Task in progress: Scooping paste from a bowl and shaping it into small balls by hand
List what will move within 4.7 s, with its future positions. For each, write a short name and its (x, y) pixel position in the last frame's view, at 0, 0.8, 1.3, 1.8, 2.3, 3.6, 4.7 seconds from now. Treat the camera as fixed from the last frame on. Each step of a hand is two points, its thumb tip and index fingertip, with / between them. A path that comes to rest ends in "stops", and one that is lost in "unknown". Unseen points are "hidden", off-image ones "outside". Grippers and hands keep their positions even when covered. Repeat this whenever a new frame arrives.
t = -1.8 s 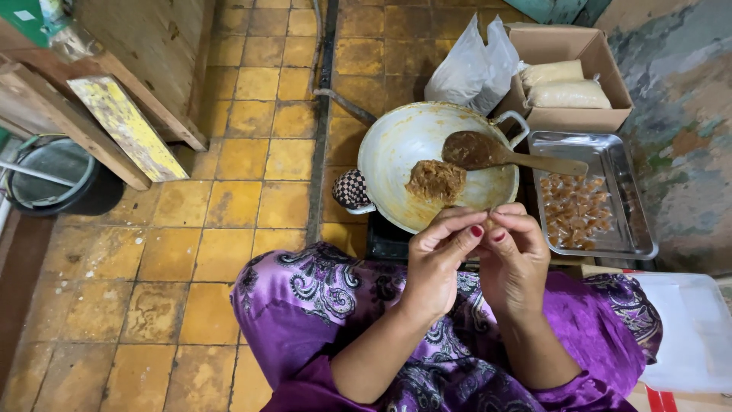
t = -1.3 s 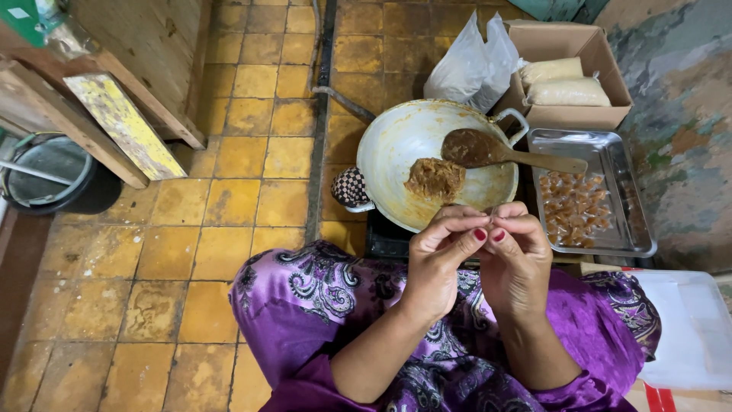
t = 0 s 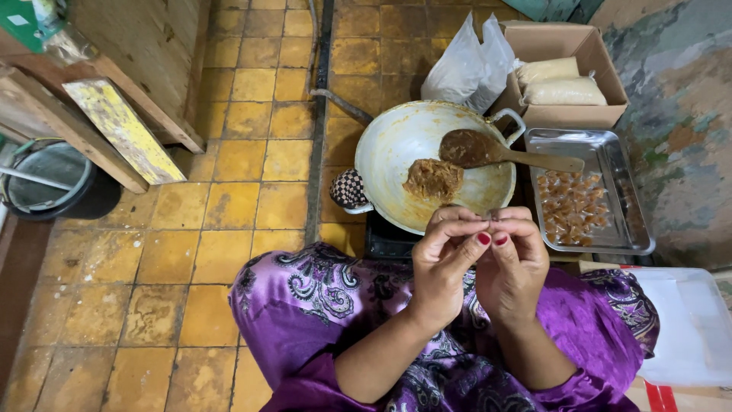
small wrapped brown candy: (489, 225) (474, 214) (475, 221) (494, 227) (503, 233) (493, 235) hidden
left hand: (488, 234)/(486, 221) (465, 223)/(466, 206) (462, 226)/(463, 204) (492, 232)/(490, 212) (500, 243)/(500, 232) (489, 241)/(490, 231) (404, 198)/(408, 185)
right hand: (499, 234)/(494, 229) (482, 224)/(486, 204) (489, 215)/(488, 225) (502, 230)/(501, 223) (511, 242)/(507, 237) (497, 246)/(499, 241) (663, 227)/(667, 215)

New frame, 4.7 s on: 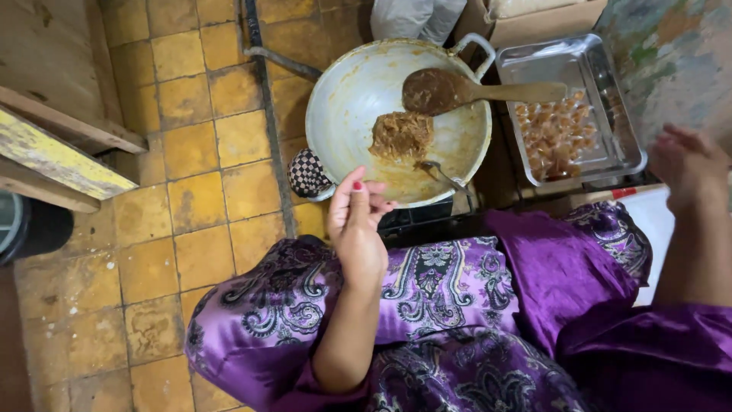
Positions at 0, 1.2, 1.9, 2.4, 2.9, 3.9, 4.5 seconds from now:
small metal spoon: (441, 174) (441, 174) (441, 174) (441, 174) (441, 174) (383, 138) (396, 149)
clear plastic wrapper: hidden hidden (491, 236) (475, 207) (413, 214) (404, 207) (405, 209)
left hand: (360, 189)/(363, 171) (399, 195)/(406, 183) (490, 217)/(493, 214) (461, 211)/(437, 169) (405, 207)/(414, 203) (403, 205)/(404, 219) (404, 209)/(402, 222)
right hand: (658, 145)/(661, 129) outside (503, 240)/(509, 216) (674, 209)/(709, 197) unknown

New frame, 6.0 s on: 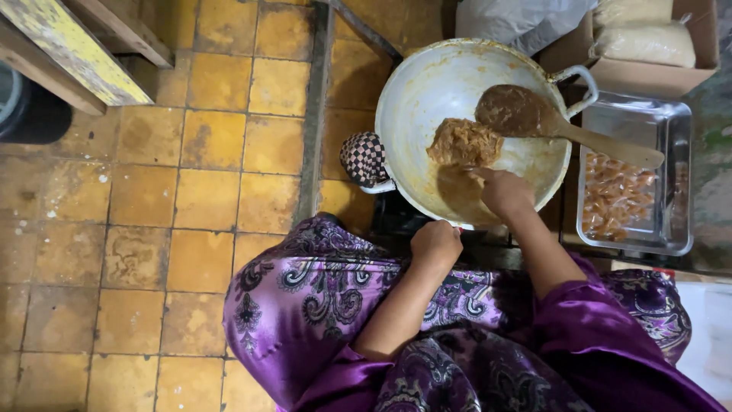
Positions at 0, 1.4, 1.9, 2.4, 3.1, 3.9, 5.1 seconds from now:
small metal spoon: (467, 172) (457, 174) (459, 176) (467, 179) (540, 146) (528, 221) (512, 177)
clear plastic wrapper: (460, 229) (461, 228) hidden hidden (492, 224) (496, 224) (463, 208)
small ball of brown paste: hidden hidden hidden hidden (524, 131) (514, 209) (478, 200)
left hand: (457, 230)/(447, 241) (458, 228)/(450, 239) (465, 237)/(455, 244) (478, 259)/(484, 264) (483, 223)/(499, 206) (496, 235)/(496, 188) (470, 222)/(455, 176)
right hand: (486, 187)/(473, 175) (473, 193)/(470, 189) (473, 194)/(469, 187) (477, 199)/(475, 189) (546, 185)/(544, 159) (535, 243)/(534, 225) (528, 210)/(520, 187)

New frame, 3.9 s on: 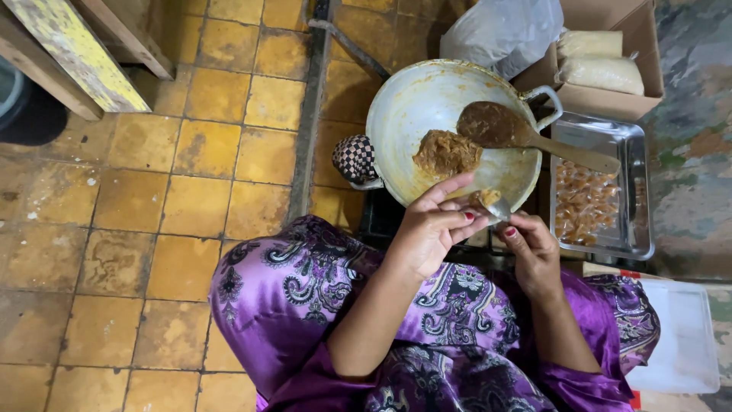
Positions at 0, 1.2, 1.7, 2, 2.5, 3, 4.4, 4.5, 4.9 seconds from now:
small metal spoon: (500, 211) (488, 184) (462, 190) stops
clear plastic wrapper: (470, 208) (442, 200) (455, 213) (468, 228) (488, 220) (500, 233) (513, 236) (512, 230) (505, 247)
small ball of brown paste: (487, 198) (455, 192) (462, 198) (473, 218) (491, 219) hidden hidden hidden (507, 243)
left hand: (470, 217)/(471, 177) (448, 212)/(435, 172) (444, 193)/(437, 178) (459, 209)/(463, 203) (481, 229)/(486, 206) (491, 228)/(492, 211) (507, 238)/(509, 217) (501, 232)/(503, 212) (495, 231)/(503, 218)
right hand: (507, 232)/(506, 216) (503, 215)/(495, 193) (478, 219)/(476, 201) (491, 228)/(487, 215) (513, 233)/(498, 204) (510, 244)/(518, 238) (531, 232)/(502, 187) (537, 233)/(524, 203) (525, 237)/(521, 232)

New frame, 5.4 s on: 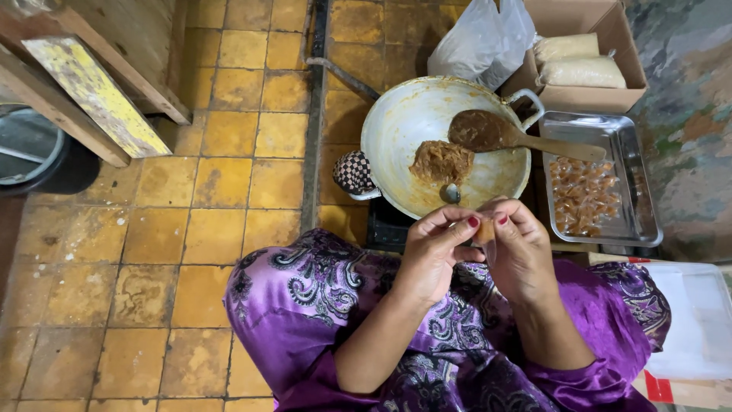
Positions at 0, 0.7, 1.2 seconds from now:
clear plastic wrapper: (486, 233) (474, 216) (478, 215)
small ball of brown paste: (484, 231) (474, 215) (478, 214)
left hand: (475, 220)/(478, 215) (461, 210)/(464, 198) (468, 214)/(470, 201)
right hand: (500, 214)/(495, 222) (483, 223)/(484, 204) (487, 223)/(489, 210)

